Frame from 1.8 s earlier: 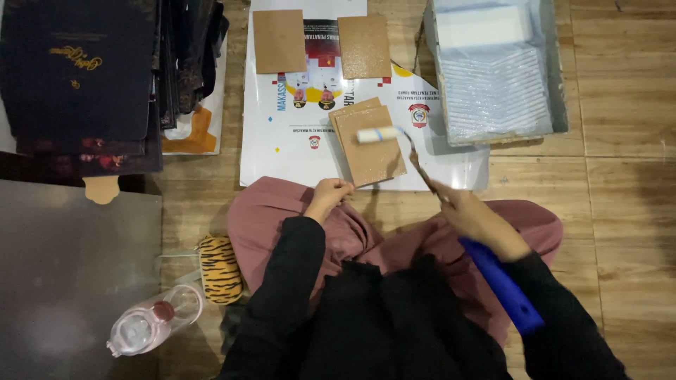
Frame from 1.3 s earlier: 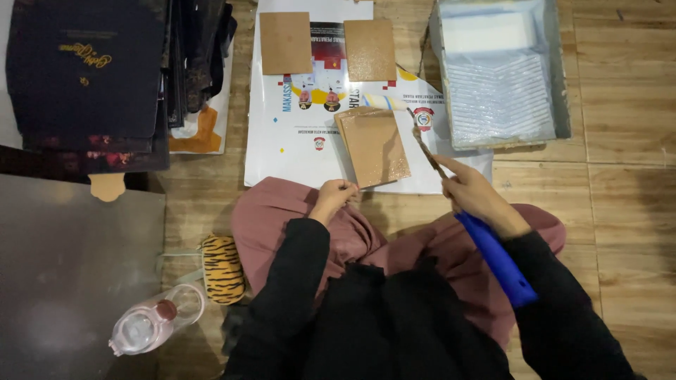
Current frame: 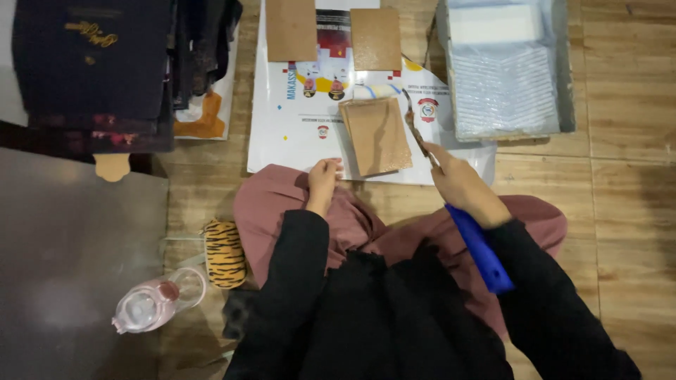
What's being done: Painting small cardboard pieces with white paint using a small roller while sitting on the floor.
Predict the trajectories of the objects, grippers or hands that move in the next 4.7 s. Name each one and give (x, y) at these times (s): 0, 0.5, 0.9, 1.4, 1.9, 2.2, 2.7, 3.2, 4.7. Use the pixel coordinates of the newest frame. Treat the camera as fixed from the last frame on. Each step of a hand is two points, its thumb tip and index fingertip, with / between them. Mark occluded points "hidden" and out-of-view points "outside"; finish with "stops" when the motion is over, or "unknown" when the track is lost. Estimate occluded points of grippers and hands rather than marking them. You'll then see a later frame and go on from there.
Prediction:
small paint roller with blue handle: (433, 161) (490, 195) (546, 154) (526, 145) stops
left hand: (333, 163)/(338, 162) (315, 157)/(327, 153) (339, 169)/(342, 164) (357, 175)/(347, 160) (354, 181)/(344, 167) (355, 181)/(345, 166) (355, 180)/(343, 169) (357, 168)/(345, 168) (333, 156)/(345, 162)
right hand: (434, 170)/(420, 146) (517, 227)/(505, 192) (550, 166)/(548, 147) (418, 169)/(416, 156) (401, 173)/(401, 165) (398, 176)/(400, 168) (407, 170)/(402, 163) (405, 173)/(402, 164) (405, 168)/(399, 167)

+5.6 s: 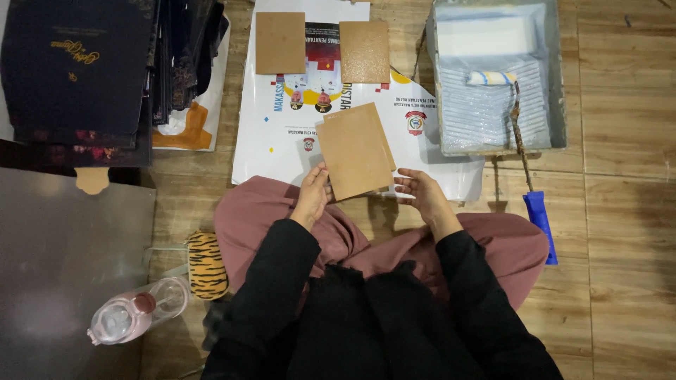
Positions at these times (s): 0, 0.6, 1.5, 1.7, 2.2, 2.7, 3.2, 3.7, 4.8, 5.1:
brown cardboard piece: (355, 155) (325, 159) (333, 162) (327, 151) outside outside stops
left hand: (325, 169)/(326, 163) (295, 175)/(296, 167) (298, 177)/(302, 169) (282, 163)/(294, 156) (261, 146)/(295, 140) (275, 150)/(300, 148) (335, 179)/(329, 171) (337, 180)/(337, 171) (345, 190)/(331, 162) (349, 189)/(331, 159)
right hand: (412, 170)/(400, 170) (396, 182)/(390, 177) (374, 196)/(372, 190) (365, 189)/(365, 180) outside (409, 127)/(405, 122) (407, 180)/(407, 172) (397, 179)/(398, 167) (388, 171)/(391, 154) (386, 173)/(391, 154)

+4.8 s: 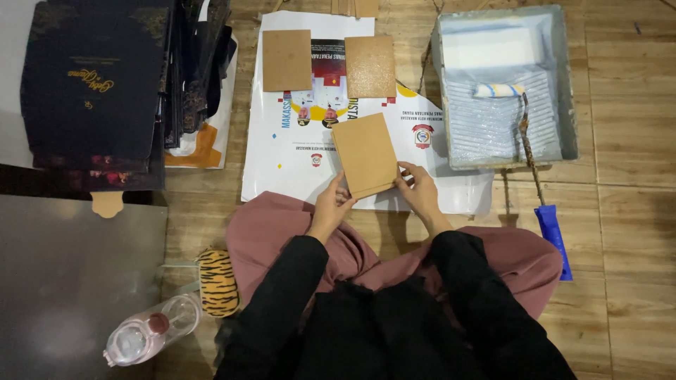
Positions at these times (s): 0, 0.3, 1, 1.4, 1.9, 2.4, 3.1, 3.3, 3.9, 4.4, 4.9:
small paint roller with blue handle: (534, 172) (534, 172) (534, 172) (534, 172) (534, 172) (534, 172) (538, 176) (535, 174) (529, 128) (519, 139) (546, 198)
left hand: (355, 200)/(341, 173) (359, 200)/(341, 170) (370, 146)/(355, 118) (350, 169)/(330, 151) (354, 197)/(344, 177) (354, 196)/(348, 182) (359, 197)/(346, 181) stops
right hand: (397, 181)/(400, 165) (396, 183)/(400, 165) (388, 193)/(403, 162) (385, 193)/(401, 157) (386, 191)/(399, 158) (388, 189)/(398, 154) (548, 198)/(562, 189) (538, 196)/(543, 181) (535, 146)/(528, 120) (525, 157)/(517, 131) (566, 225)/(548, 194)

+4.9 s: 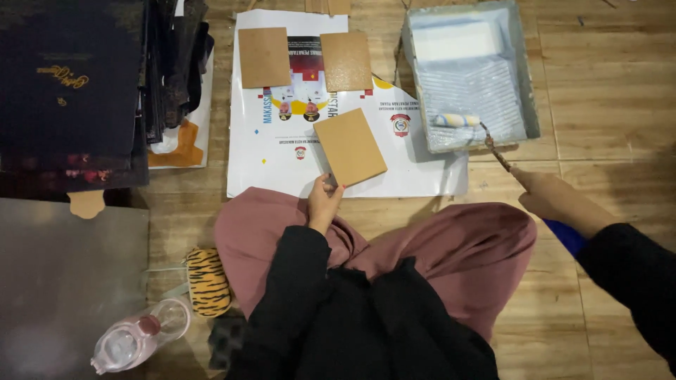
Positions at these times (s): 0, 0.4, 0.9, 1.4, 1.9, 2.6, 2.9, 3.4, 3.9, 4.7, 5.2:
small paint roller with blue handle: (512, 172) (465, 178) (419, 192) (420, 201) (399, 164) (419, 207) (385, 169) (405, 212) (390, 184) (412, 222) (421, 200)
left hand: (341, 189)/(328, 176) (337, 188)/(329, 182) (342, 188)/(338, 189) (342, 190)/(339, 190) (340, 190)/(337, 190) (341, 192)/(338, 192) (341, 190)/(338, 191) (340, 194)/(337, 191) (302, 181)/(298, 177) (284, 185)/(288, 177) (285, 184)/(289, 177)
right hand: (530, 196)/(513, 170) (494, 219)/(482, 172) (447, 224)/(423, 192) (442, 240)/(423, 206) (422, 193)/(404, 165) (451, 250)/(422, 209) (407, 197)/(389, 168) (435, 250)/(412, 214) (420, 215)/(396, 183) (445, 265)/(422, 224) (451, 233)/(431, 204)

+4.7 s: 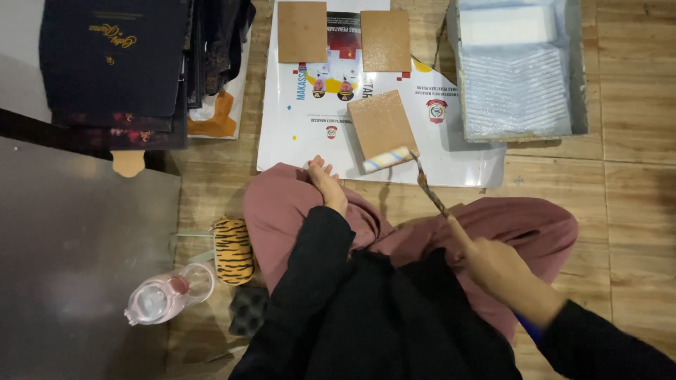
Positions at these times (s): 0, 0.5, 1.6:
small paint roller with blue handle: (443, 210) (454, 188) (438, 137)
left hand: (312, 163)/(316, 157) (313, 163)/(317, 157) (339, 162)/(340, 154)
right hand: (472, 258)/(452, 213) (482, 225)/(463, 194) (454, 171)/(439, 139)

